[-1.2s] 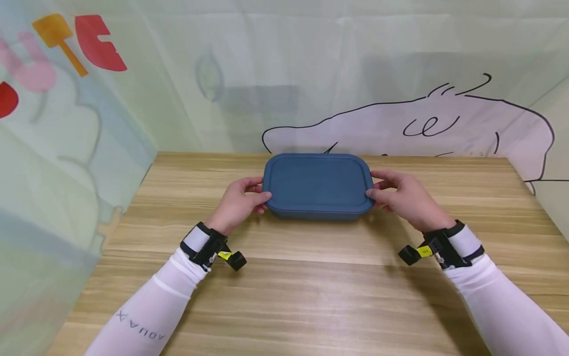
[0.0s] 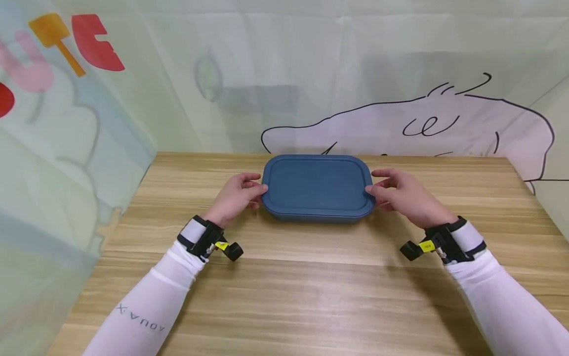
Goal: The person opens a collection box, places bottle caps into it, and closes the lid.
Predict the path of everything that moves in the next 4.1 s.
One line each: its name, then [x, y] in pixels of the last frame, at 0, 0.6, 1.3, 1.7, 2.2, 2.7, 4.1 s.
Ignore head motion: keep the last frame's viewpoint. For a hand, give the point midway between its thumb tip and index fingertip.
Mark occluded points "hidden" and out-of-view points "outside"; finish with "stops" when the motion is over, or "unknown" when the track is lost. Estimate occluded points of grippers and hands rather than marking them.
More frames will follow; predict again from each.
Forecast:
dark blue plastic lid: [317, 185] [318, 185] [318, 184] [318, 185] [318, 191] [319, 209] hidden
dark blue plastic box: [317, 190] [317, 190] [317, 190] [318, 190] [318, 196] [319, 213] hidden
left hand: [271, 181] [277, 164] [273, 178] [273, 188] [273, 193] [271, 213] unknown
right hand: [374, 180] [369, 167] [372, 177] [372, 190] [374, 197] [378, 217] unknown

